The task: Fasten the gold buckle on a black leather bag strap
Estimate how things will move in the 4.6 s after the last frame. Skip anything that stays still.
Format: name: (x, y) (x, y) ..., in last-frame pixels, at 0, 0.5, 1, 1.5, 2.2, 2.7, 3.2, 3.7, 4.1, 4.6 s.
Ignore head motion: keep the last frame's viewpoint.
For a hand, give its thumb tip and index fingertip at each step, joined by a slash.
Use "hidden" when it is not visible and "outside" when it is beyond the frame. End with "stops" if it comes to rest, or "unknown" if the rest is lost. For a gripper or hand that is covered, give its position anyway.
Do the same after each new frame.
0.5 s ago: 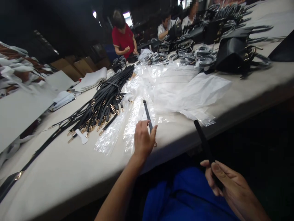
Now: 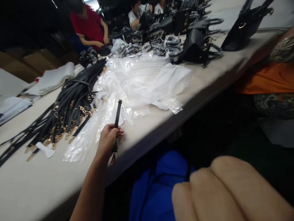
long black leather strap: (181, 148) (182, 171) (175, 139) (180, 143) (166, 150) (164, 152) (160, 172) (158, 180) (158, 181) (155, 182)
short black strap with gold buckle and clasp: (123, 131) (115, 150) (155, 174) (157, 172) (149, 185) (155, 174) (140, 175) (137, 171) (137, 173) (138, 177)

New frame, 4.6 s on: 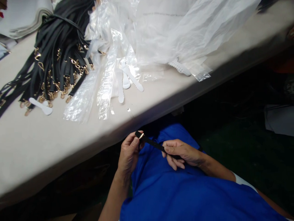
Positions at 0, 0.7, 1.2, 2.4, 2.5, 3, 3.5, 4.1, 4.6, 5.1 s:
long black leather strap: (159, 147) (154, 140) (154, 139) (143, 137) (144, 137) (179, 136) (180, 130) (178, 135) (179, 135) (179, 138)
short black strap with gold buckle and clasp: (140, 141) (142, 138) (148, 141) (156, 142) (157, 142) (150, 150) (159, 142) (155, 144) stops
left hand: (137, 138)/(140, 133) (139, 135)/(142, 131) (147, 138)/(149, 134) (155, 142)/(155, 137) (156, 143)/(156, 137) (164, 142)/(166, 134) (165, 141)/(165, 137) stops
right hand: (165, 147)/(165, 156) (165, 143)/(163, 149) (165, 143)/(160, 146) (163, 140)/(162, 143) (163, 139)/(160, 140) (167, 138)/(166, 139) (171, 134)/(169, 139) (168, 138)/(167, 143) (170, 139)/(169, 142) (169, 141)/(169, 144)

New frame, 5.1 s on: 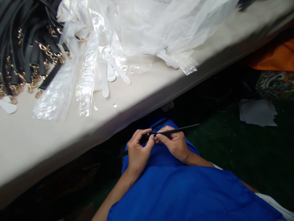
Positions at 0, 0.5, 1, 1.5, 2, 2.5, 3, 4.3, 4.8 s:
long black leather strap: (167, 132) (168, 146) (168, 150) (169, 143) (170, 130) (171, 134) (170, 138) (174, 154) (171, 158)
short black strap with gold buckle and clasp: (143, 139) (146, 139) (147, 143) (147, 143) (138, 153) (138, 155) (139, 157) (139, 161) (140, 162)
left hand: (152, 136)/(152, 132) (154, 136)/(154, 131) (155, 138)/(154, 133) (155, 137)/(155, 133) (155, 140)/(159, 135) (155, 145)/(162, 138) (156, 147)/(162, 141) (162, 147)/(162, 145) (159, 147)/(163, 143)
right hand: (158, 135)/(157, 138) (157, 142)/(156, 142) (161, 145)/(157, 142) (159, 141)/(158, 143) (162, 132)/(161, 136) (162, 136)/(162, 140) (163, 139)/(162, 143) (166, 150)/(165, 152) (164, 151)/(163, 154)

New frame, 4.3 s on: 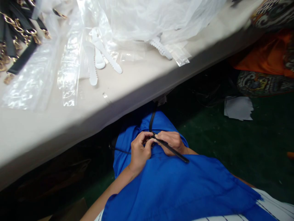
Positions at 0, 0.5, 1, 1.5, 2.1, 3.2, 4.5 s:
long black leather strap: (164, 144) (161, 147) (151, 145) (151, 135) (159, 132) (145, 128) (156, 135)
short black strap with gold buckle and clasp: (131, 152) (132, 153) (125, 152) (134, 144) (141, 136) (117, 138) (129, 151)
left hand: (153, 138)/(153, 137) (151, 138)/(155, 134) (149, 134)/(150, 136) (147, 142)/(145, 135) (148, 137)/(148, 135) (114, 140)/(120, 132) (130, 145)/(134, 140)
right hand: (157, 141)/(156, 143) (155, 142)/(155, 144) (151, 143)/(151, 145) (159, 131)/(156, 133) (161, 132)/(167, 135) (161, 122)/(160, 120) (131, 152)/(132, 150)

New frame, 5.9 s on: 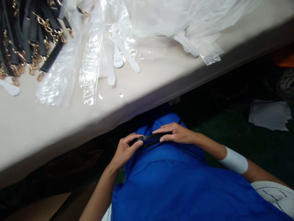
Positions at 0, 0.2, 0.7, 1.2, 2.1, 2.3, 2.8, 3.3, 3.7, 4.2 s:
long black leather strap: (156, 138) (156, 137) (155, 137) (153, 139) (154, 144) (154, 143) (154, 145) (155, 143) (155, 146) (154, 146)
short black strap with gold buckle and clasp: (139, 140) (138, 139) (138, 139) (138, 142) (144, 147) (144, 148) (145, 150) (146, 150) (139, 148) (137, 149)
left hand: (142, 141)/(143, 138) (142, 140)/(144, 137) (143, 141)/(144, 136) (146, 145)/(145, 138) (152, 152)/(152, 143) (153, 149)/(153, 142) (155, 151)/(154, 142) (156, 149)/(156, 140) (156, 150)/(156, 143) (157, 150)/(157, 144)
right hand: (160, 140)/(153, 133) (158, 145)/(152, 136) (157, 142)/(152, 134) (157, 139)/(153, 139) (154, 146)/(153, 148) (154, 145)/(154, 147) stops

